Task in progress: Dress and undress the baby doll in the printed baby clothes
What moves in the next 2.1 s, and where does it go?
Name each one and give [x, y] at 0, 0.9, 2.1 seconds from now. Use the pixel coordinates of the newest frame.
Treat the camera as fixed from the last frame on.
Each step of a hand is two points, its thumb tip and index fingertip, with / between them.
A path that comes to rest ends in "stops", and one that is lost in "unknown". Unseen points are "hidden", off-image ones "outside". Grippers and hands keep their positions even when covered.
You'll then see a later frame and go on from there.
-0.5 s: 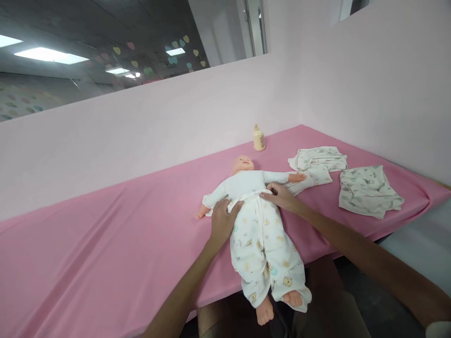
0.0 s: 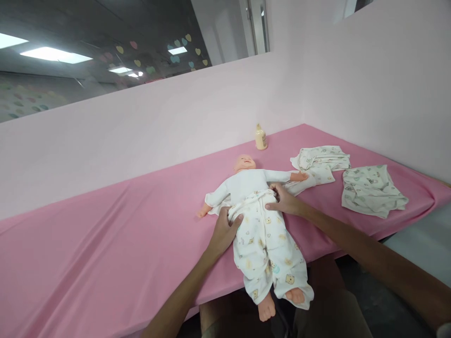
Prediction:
left hand: [242, 214]/[236, 214] [239, 221]/[233, 230] [240, 215]/[238, 220]
right hand: [265, 207]/[269, 194] [269, 208]/[276, 206] [269, 221]/[272, 200]

